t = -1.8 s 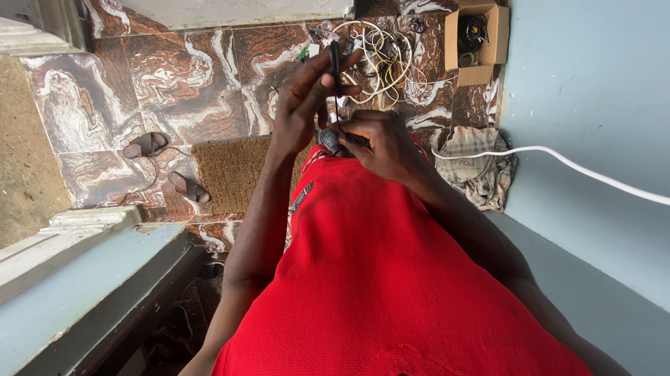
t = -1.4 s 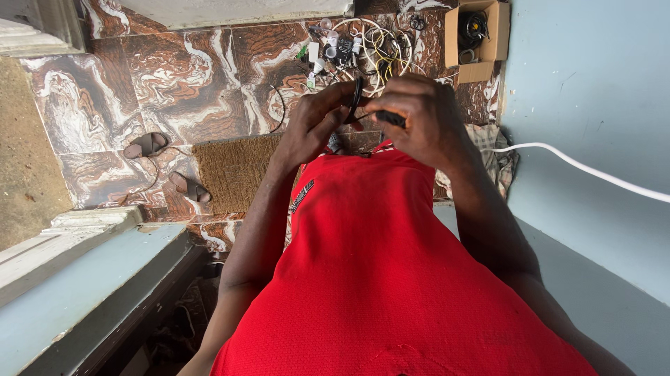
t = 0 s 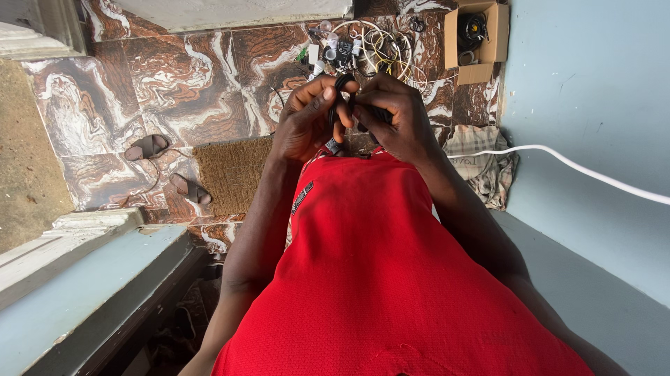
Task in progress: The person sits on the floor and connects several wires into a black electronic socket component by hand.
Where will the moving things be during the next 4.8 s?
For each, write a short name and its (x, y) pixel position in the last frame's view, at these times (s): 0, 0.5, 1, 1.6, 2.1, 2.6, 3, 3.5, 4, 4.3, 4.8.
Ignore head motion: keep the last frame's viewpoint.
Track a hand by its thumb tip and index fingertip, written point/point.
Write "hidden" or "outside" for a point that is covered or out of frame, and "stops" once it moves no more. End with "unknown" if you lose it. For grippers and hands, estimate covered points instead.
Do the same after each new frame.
coiled black cable: (341, 96) (346, 104) (343, 99) (354, 96) (349, 92) (342, 83) (352, 90) (353, 89) (355, 91) (360, 86) (360, 85)
black cloth: (377, 117) (376, 121) (371, 134) (374, 138) (380, 112) (399, 101) (381, 105) (378, 121) (377, 122) (381, 114) (387, 106)
left hand: (327, 88)/(351, 86) (331, 91)/(353, 96) (326, 87)/(348, 87) (339, 93)/(359, 92) (341, 93)/(356, 84) (326, 80)/(342, 81) (337, 88)/(356, 89) (339, 87)/(355, 87) (341, 85)/(352, 86) (352, 96)/(354, 88) (352, 94)/(351, 80)
right hand: (357, 111)/(354, 104) (366, 87)/(366, 80) (365, 104)/(354, 100) (366, 131)/(357, 109) (356, 109)/(353, 102) (373, 95)/(377, 93) (363, 96)/(361, 86) (365, 104)/(358, 93) (370, 102)/(365, 92) (375, 93)/(372, 85) (369, 102)/(372, 96)

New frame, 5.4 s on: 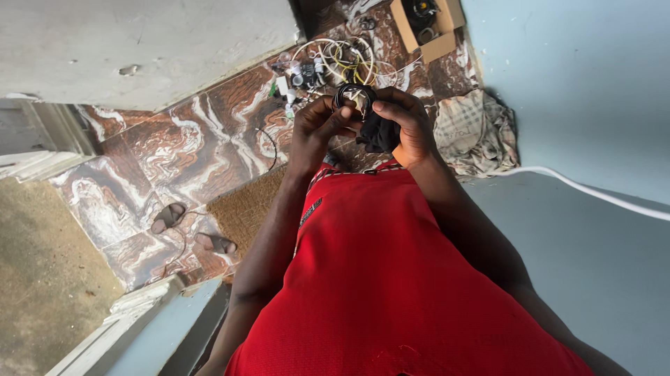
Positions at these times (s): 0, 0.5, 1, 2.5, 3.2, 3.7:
coiled black cable: (355, 102) (456, 89) (507, 85) outside outside outside
black cloth: (380, 131) (455, 123) (497, 120) outside outside outside
left hand: (346, 110)/(352, 109) (414, 98)/(421, 99) (453, 102)/(451, 105) outside outside outside
right hand: (379, 103)/(374, 98) (460, 94)/(455, 92) (499, 93)/(491, 88) outside outside outside

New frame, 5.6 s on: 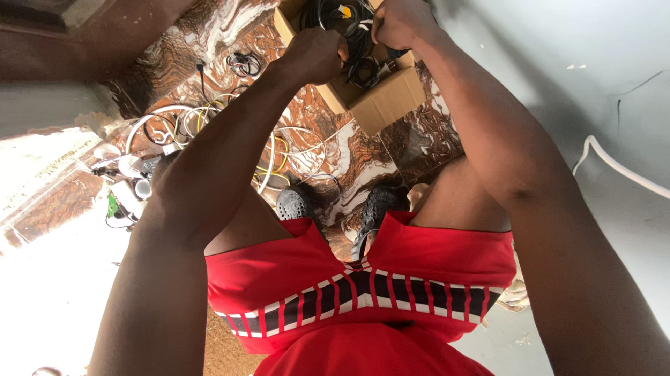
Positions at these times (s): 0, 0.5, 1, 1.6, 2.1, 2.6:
black cloth: (397, 50) hidden hidden outside outside outside

